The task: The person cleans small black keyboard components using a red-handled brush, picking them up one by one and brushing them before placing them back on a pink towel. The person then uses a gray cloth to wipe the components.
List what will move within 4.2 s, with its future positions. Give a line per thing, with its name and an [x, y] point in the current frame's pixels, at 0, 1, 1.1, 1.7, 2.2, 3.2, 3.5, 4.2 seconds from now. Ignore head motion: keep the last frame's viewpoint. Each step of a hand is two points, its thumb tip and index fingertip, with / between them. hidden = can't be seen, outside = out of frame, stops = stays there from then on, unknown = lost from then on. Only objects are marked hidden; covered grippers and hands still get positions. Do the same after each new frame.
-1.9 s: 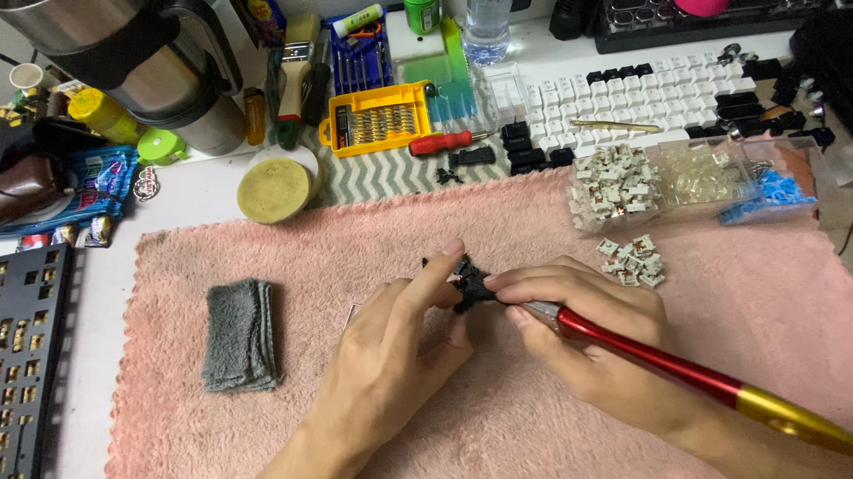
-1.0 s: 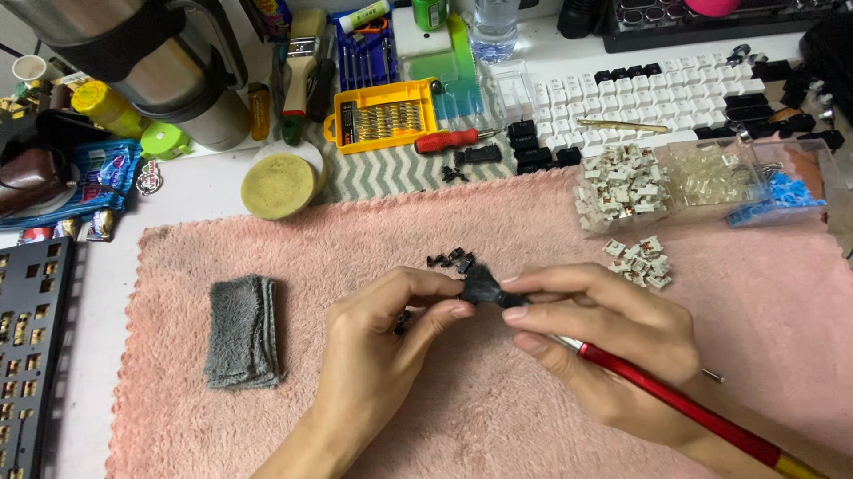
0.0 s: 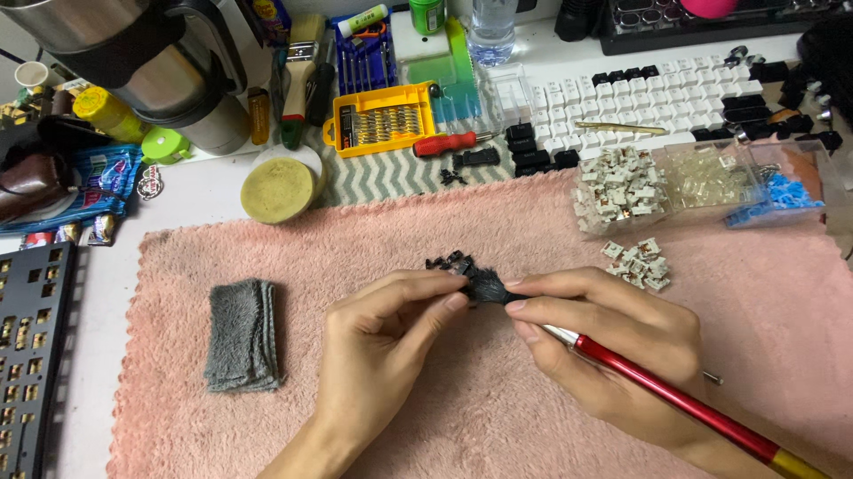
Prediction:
red-handled brush: [648, 382] [645, 347] [647, 345] [654, 349] [668, 368] [680, 351] [685, 349] [663, 387]
small black keyboard component: [468, 290] [386, 329] [386, 329] hidden hidden hidden hidden hidden
small black keyboard component: hidden hidden hidden [449, 263] [470, 293] [473, 306] stops
left hand: [462, 302]/[466, 287] [400, 298]/[407, 287] [413, 291]/[416, 271] [445, 267]/[446, 253] [468, 317]/[463, 307] [473, 333]/[478, 296] stops
right hand: [523, 323]/[509, 307] [524, 304]/[517, 291] [524, 300]/[515, 289] [525, 300]/[516, 288] [535, 320]/[525, 303] [539, 322]/[528, 308] [543, 318]/[536, 303] [529, 337]/[521, 316]

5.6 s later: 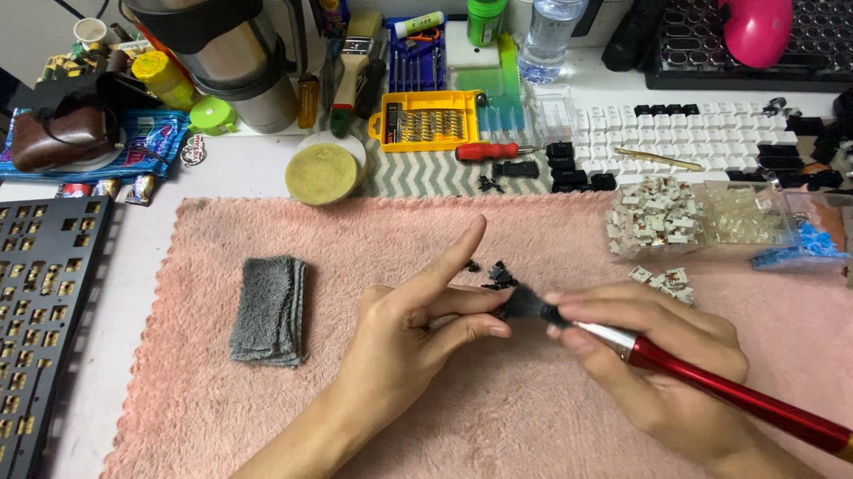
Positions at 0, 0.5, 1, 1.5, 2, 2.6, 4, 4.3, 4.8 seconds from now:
red-handled brush: [704, 382] [685, 401] [688, 391] [682, 403] [676, 407] [685, 397] [657, 389] [682, 357] [679, 345]
small black keyboard component: [504, 313] [497, 314] [505, 302] [507, 303] [509, 297] [500, 297] [429, 297] [403, 312] hidden
left hand: [502, 333]/[481, 225] [494, 330]/[482, 233] [496, 313]/[479, 230] [498, 318]/[502, 296] [493, 313]/[508, 289] [490, 307]/[494, 275] [430, 297]/[439, 252] [434, 330]/[438, 295] [491, 318]/[493, 290]
right hand: [566, 335]/[559, 313] [544, 365]/[546, 336] [554, 344]/[551, 316] [548, 351]/[554, 323] [546, 345]/[554, 316] [551, 352]/[553, 326] [531, 356]/[531, 327] [558, 323]/[556, 295] [556, 303]/[558, 282]

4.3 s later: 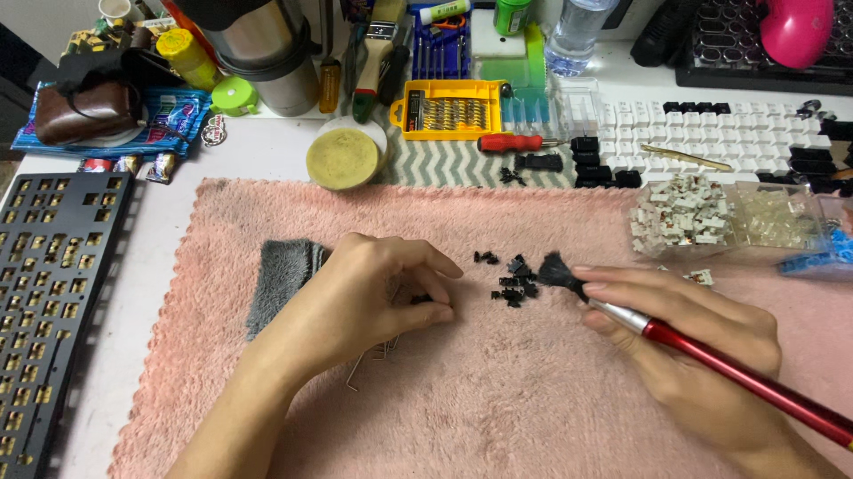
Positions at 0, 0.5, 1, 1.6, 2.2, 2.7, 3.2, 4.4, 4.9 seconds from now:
red-handled brush: [713, 359] [710, 347] [716, 350] [681, 341] [758, 364] [756, 383] [769, 384] [739, 358] [742, 346]
small black keyboard component: hidden hidden [509, 286] [464, 243] [503, 273] [529, 313] [528, 306] [524, 294] [520, 298]
left hand: [453, 320]/[459, 285] [510, 311]/[513, 283] [513, 305]/[516, 278] [465, 254]/[472, 235] [498, 290]/[509, 266] [526, 329]/[533, 302] [520, 323]/[532, 298] [513, 305]/[524, 286] [513, 303]/[527, 288]
right hand: [581, 319]/[582, 290] [580, 299]/[584, 278] [580, 301]/[588, 279] [554, 335]/[546, 311] [640, 323]/[632, 289] [620, 339]/[601, 313] [636, 335]/[623, 304] [607, 330]/[587, 305] [615, 326]/[591, 301]

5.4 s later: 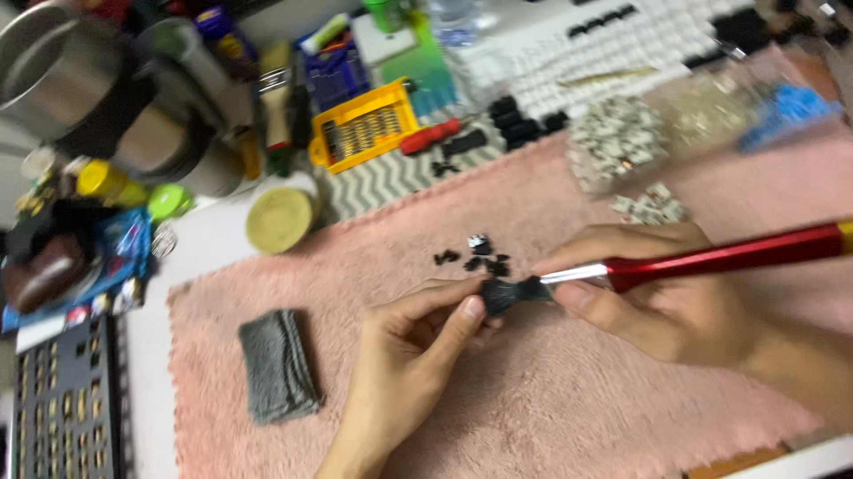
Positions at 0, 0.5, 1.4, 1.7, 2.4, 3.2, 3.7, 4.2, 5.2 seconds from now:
red-handled brush: [686, 263] [667, 252] [678, 242] [657, 224] [639, 269] [652, 260] [655, 272] [630, 277] [673, 220]
small black keyboard component: [486, 293] [478, 298] [476, 285] [478, 283] [458, 295] [465, 282] [455, 300] [426, 307] hidden
left hand: [480, 307]/[492, 283] [480, 315]/[494, 300] [477, 307]/[475, 275] [475, 302]/[483, 268] [463, 312]/[474, 291] [462, 301]/[469, 265] [457, 319]/[442, 256] [424, 327]/[425, 273] [459, 247]/[461, 241]
right hand: [567, 290]/[537, 272] [555, 287]/[527, 260] [544, 273]/[521, 256] [540, 255]/[522, 247] [556, 267]/[544, 239] [547, 265]/[533, 251] [553, 272]/[539, 257] [537, 283]/[522, 259] [560, 229]/[546, 214]

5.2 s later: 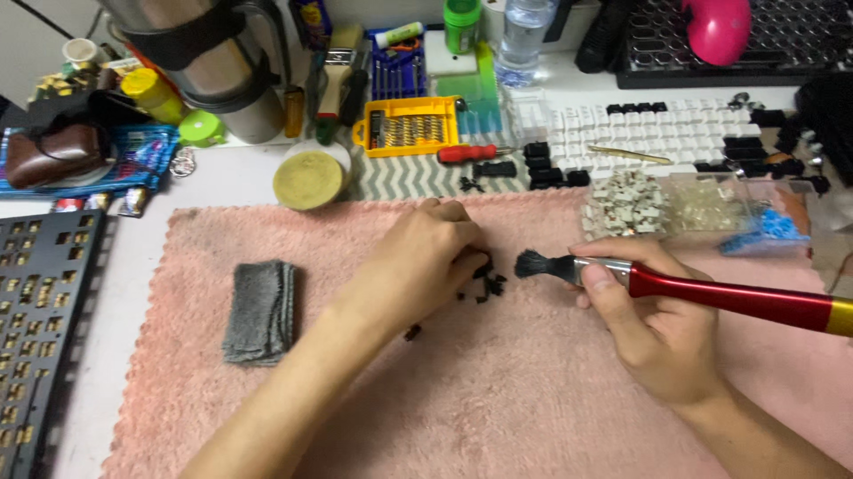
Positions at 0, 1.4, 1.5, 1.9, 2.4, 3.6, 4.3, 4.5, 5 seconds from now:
red-handled brush: [704, 294] [674, 319] [673, 319] [682, 330] [682, 344] [693, 309] [703, 312] [699, 310] [695, 297]
small black keyboard component: [482, 263] [494, 318] [494, 318] [496, 314] [497, 309] [501, 309] [496, 298] stops
left hand: [480, 258]/[482, 254] [492, 331]/[496, 258] [492, 330]/[495, 257] [490, 329]/[493, 265] [491, 322]/[485, 264] [500, 330]/[497, 262] [491, 312]/[489, 256] [494, 319]/[487, 259] [500, 325]/[499, 268]
right hand: [592, 270]/[580, 252] [570, 308]/[557, 297] [569, 309]/[554, 301] [569, 311]/[556, 294] [570, 316]/[558, 296] [581, 297]/[564, 291] [585, 296]/[570, 283] [582, 301]/[567, 293] [581, 290]/[564, 281]

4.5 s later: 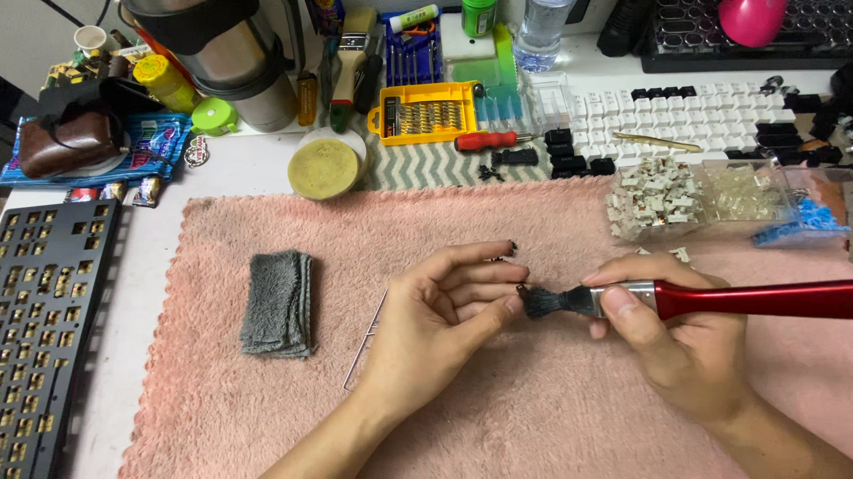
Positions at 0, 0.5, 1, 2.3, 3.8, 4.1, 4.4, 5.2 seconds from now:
red-handled brush: [733, 299] [730, 286] [709, 336] [714, 275] [724, 289] [737, 278] [733, 273] [716, 304]
small black keyboard component: [522, 291] [517, 295] [508, 304] hidden hidden hidden hidden hidden
small black keyboard component: hidden hidden hidden [494, 263] [526, 280] [525, 279] [526, 279] [516, 273]
left hand: [516, 309]/[508, 249] [523, 315]/[521, 258] [521, 317]/[501, 235] [490, 281]/[496, 255] [520, 298]/[518, 253] [522, 301]/[515, 256] [518, 296]/[518, 272] [513, 289]/[511, 247]
right hand: [608, 291]/[591, 283] [607, 280]/[588, 271] [586, 321]/[566, 295] [608, 255]/[600, 240] [604, 286]/[583, 268] [615, 277]/[589, 264] [615, 276]/[587, 264] [595, 290]/[578, 272]

